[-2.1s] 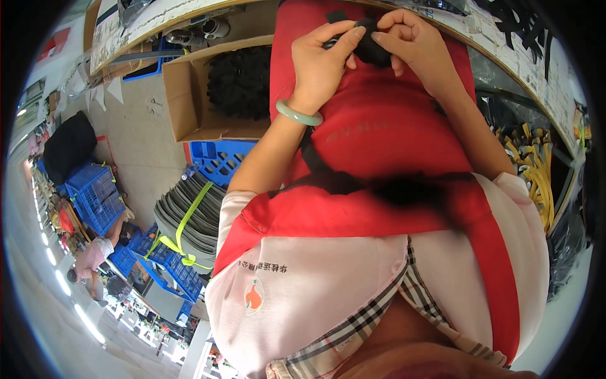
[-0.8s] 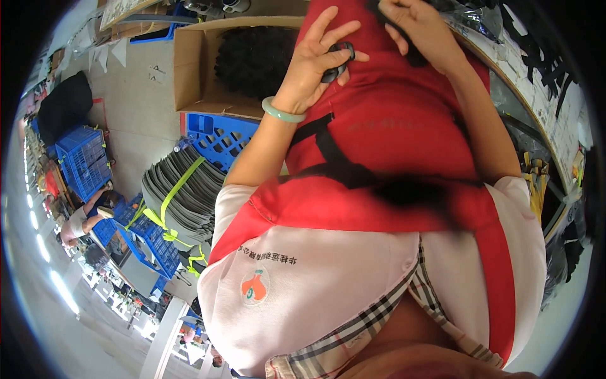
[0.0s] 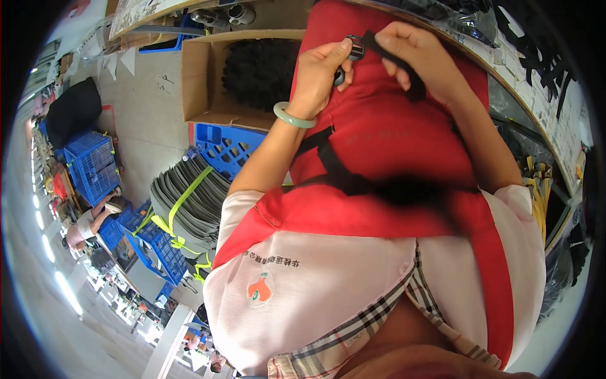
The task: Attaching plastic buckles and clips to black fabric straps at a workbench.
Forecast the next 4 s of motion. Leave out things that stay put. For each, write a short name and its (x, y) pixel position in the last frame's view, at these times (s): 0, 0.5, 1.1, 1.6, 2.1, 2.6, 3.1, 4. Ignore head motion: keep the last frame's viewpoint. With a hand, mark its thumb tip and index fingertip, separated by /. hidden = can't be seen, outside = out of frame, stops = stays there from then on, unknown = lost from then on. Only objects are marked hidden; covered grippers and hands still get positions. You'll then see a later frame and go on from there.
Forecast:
black fabric strap: (398, 63) (400, 55) (382, 45) (381, 54) (381, 45) (372, 46) (255, 70) hidden
black plastic buckle: (354, 47) (373, 42) (370, 39) (369, 32) (374, 28) (366, 29) (241, 73) hidden
left hand: (350, 46)/(358, 59) (371, 50)/(369, 47) (367, 52)/(368, 46) (359, 34)/(366, 39) (369, 34)/(369, 29) (361, 36)/(361, 27) (233, 73)/(237, 64) (390, 62)/(396, 79)
right hand: (380, 40)/(376, 47) (389, 32)/(391, 40) (383, 27)/(377, 21) (386, 38)/(380, 33) (383, 38)/(383, 25) (373, 36)/(368, 24) (357, 37)/(354, 43) (405, 69)/(391, 59)

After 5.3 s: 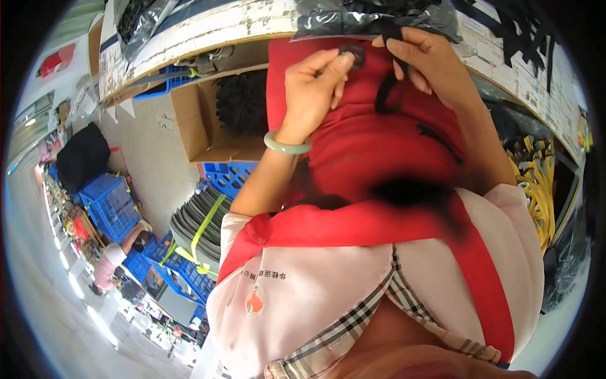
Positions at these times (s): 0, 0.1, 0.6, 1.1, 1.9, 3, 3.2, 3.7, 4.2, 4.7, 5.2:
black fabric strap: (392, 76) (365, 99) (366, 94) (361, 105) (345, 81) (256, 129) hidden hidden hidden hidden hidden
black fabric strap: hidden hidden hidden hidden hidden hidden hidden hidden (458, 4) (384, 50) (377, 68)
black plastic buckle: (352, 55) (345, 55) (347, 61) (350, 68) (338, 64) (231, 151) hidden hidden hidden hidden hidden
black plastic buckle: hidden hidden hidden hidden hidden (207, 150) (203, 140) (297, 75) (321, 73) (337, 51) (348, 52)
left hand: (349, 63)/(353, 66) (342, 62)/(349, 62) (347, 70)/(347, 60) (342, 74)/(344, 64) (331, 65)/(337, 64) (199, 154)/(199, 146) (195, 143)/(197, 133) (292, 78)/(296, 70) (325, 78)/(324, 69) (334, 56)/(342, 59) (343, 64)/(338, 72)
right hand: (390, 42)/(380, 50) (367, 67)/(364, 75) (366, 57)/(360, 65) (359, 60)/(347, 62) (358, 82)/(360, 86) (386, 51)/(379, 47) outside (469, 6)/(473, 3) (464, 1)/outside (396, 37)/(392, 40) (364, 48)/(358, 55)

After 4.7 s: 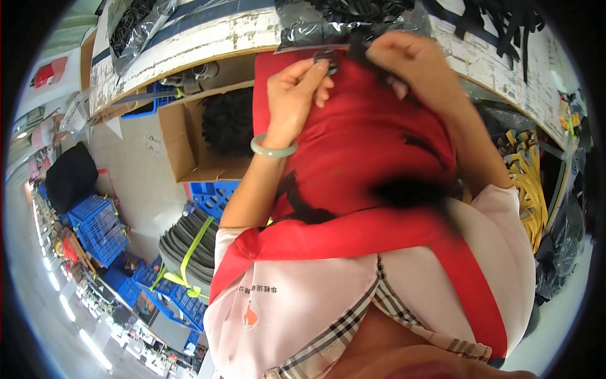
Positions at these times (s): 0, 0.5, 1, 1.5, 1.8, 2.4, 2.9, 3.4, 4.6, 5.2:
black fabric strap: (369, 59) (363, 76) (344, 76) (338, 70) (330, 72) (307, 92) hidden hidden hidden hidden
black fabric strap: hidden hidden hidden hidden hidden hidden hidden hidden (478, 23) (458, 25)
black plastic buckle: (326, 62) (336, 63) (319, 62) (328, 64) (319, 70) (301, 84) hidden hidden hidden hidden
black plastic buckle: hidden hidden hidden hidden hidden hidden hidden hidden (377, 88) (351, 88)
handful of black plastic buckles: hidden hidden hidden hidden hidden hidden hidden outside (347, 102) (336, 109)
left hand: (323, 66)/(330, 70) (331, 74)/(326, 82) (315, 81)/(315, 68) (311, 65)/(317, 65) (313, 73)/(311, 66) (290, 96)/(292, 87) (278, 69)/(266, 39) (359, 6)/outside (363, 72)/(370, 87) (343, 81)/(354, 86)
right hand: (380, 46)/(376, 49) (351, 57)/(345, 65) (328, 49)/(320, 53) (338, 62)/(337, 63) (332, 66)/(342, 74) (307, 73)/(308, 84) (315, 116)/(316, 119) (340, 112)/(340, 113) (393, 82)/(381, 74) (470, 31)/(470, 23)

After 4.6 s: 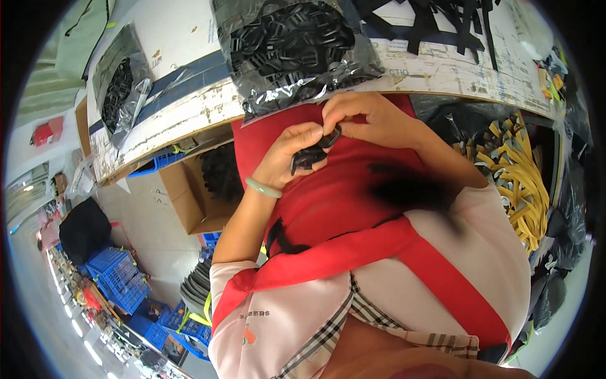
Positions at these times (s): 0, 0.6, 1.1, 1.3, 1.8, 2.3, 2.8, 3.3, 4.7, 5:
black fabric strap: (417, 30) (405, 34) (329, 146) (323, 144) (315, 139) (298, 141) (292, 160) hidden hidden hidden
black fabric strap: hidden hidden hidden hidden hidden hidden hidden hidden (423, 50) (423, 67)
black plastic buckle: (330, 137) (314, 136) (309, 114) (306, 117) (306, 125) (299, 120) (299, 134) hidden hidden hidden
black plastic buckle: hidden hidden hidden hidden hidden hidden hidden hidden (307, 181) (299, 158)
handful of black plastic buckles: (307, 158) (305, 159) (306, 159) (303, 160) (291, 144) (292, 160) (285, 175) hidden (289, 203) (292, 186)
left hand: (314, 126)/(326, 137) (305, 131)/(317, 133) (308, 125)/(313, 119) (308, 125)/(310, 117) (309, 130)/(304, 118) (295, 125)/(299, 121) (294, 142)/(295, 133) (217, 206)/(212, 189) (314, 190)/(315, 182) (311, 168)/(308, 169)
right hand: (344, 127)/(329, 125) (421, 33)/(419, 24) (329, 124)/(329, 133) (327, 124)/(326, 134) (318, 112)/(310, 115) (322, 132)/(327, 131) (308, 127)/(312, 137) (271, 181)/(259, 176) (424, 91)/(416, 70) (405, 102)/(399, 96)

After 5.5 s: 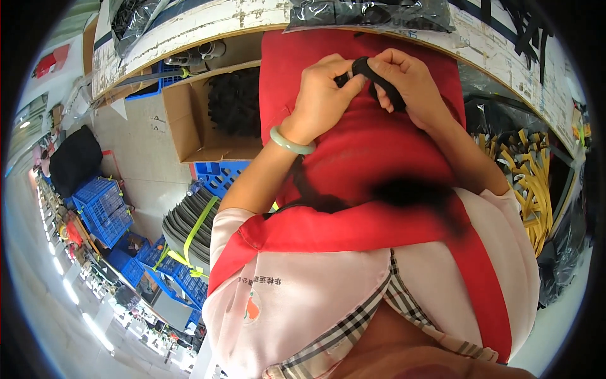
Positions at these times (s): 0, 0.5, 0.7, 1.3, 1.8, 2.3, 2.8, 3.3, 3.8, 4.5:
black fabric strap: (384, 85) (378, 83) (377, 86) (360, 74) (347, 87) (266, 109) (266, 103) hidden hidden hidden
black plastic buckle: (356, 68) (357, 69) (354, 67) (345, 63) (347, 76) (259, 114) (257, 98) hidden hidden hidden
black plastic buckle: hidden hidden hidden hidden hidden hidden (337, 70) (342, 81) (341, 85) (348, 79)
handful of black plastic buckles: (341, 81) (336, 87) (334, 90) (329, 99) (318, 113) hidden hidden hidden (317, 106) (324, 97)
pile of black fabric straps: (521, 24) (521, 24) (521, 24) (521, 24) (521, 24) (521, 24) (521, 24) (521, 24) hidden (491, 17)
left hand: (360, 79)/(362, 69) (360, 78)/(359, 71) (354, 80)/(353, 71) (341, 58)/(346, 59) (336, 76)/(340, 70) (286, 118)/(254, 76) (262, 104)/(257, 98) (336, 84)/(342, 76) (339, 79)/(344, 84) (345, 68)/(343, 88)
right hand: (372, 64)/(371, 75) (373, 54)/(368, 45) (365, 58)/(356, 53) (366, 67)/(361, 58) (355, 67)/(353, 80) (304, 103)/(300, 101) (341, 70)/(346, 77) (343, 74)/(347, 95) unknown

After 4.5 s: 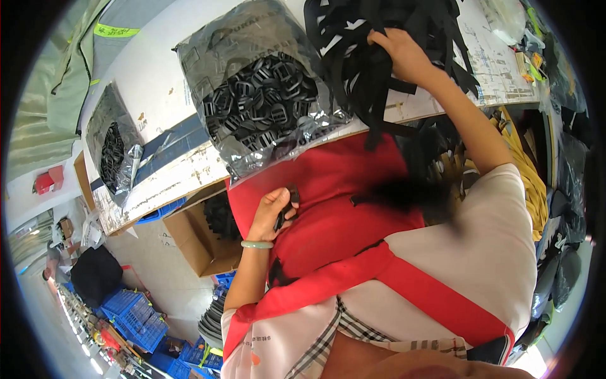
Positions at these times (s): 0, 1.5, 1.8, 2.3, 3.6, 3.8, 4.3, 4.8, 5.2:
black fabric strap: hidden (310, 202) (298, 194) (312, 199) (300, 196) (292, 208) (280, 202) (239, 254) hidden
black plastic buckle: (293, 197) (273, 183) (271, 185) hidden (276, 187) (273, 199) (269, 191) (208, 253) hidden
handful of black plastic buckles: (280, 220) (261, 209) hidden hidden (269, 226) (271, 226) hidden hidden hidden
pile of black fabric straps: (388, 52) (353, 97) stops
left hand: (286, 190)/(293, 204) (276, 194)/(274, 188) (271, 194)/(265, 189) (280, 189)/(280, 188) (272, 199)/(271, 190) (265, 196)/(272, 191) (269, 201)/(267, 192) (207, 260)/(207, 252) (224, 233)/(254, 228)
right hand: (389, 53)/(370, 38) (284, 189)/(288, 195) (276, 176)/(276, 175) (276, 174)/(272, 161) (281, 182)/(279, 182) (278, 199)/(275, 191) (277, 188)/(278, 182) (246, 186)/(247, 186) (253, 228)/(242, 229)

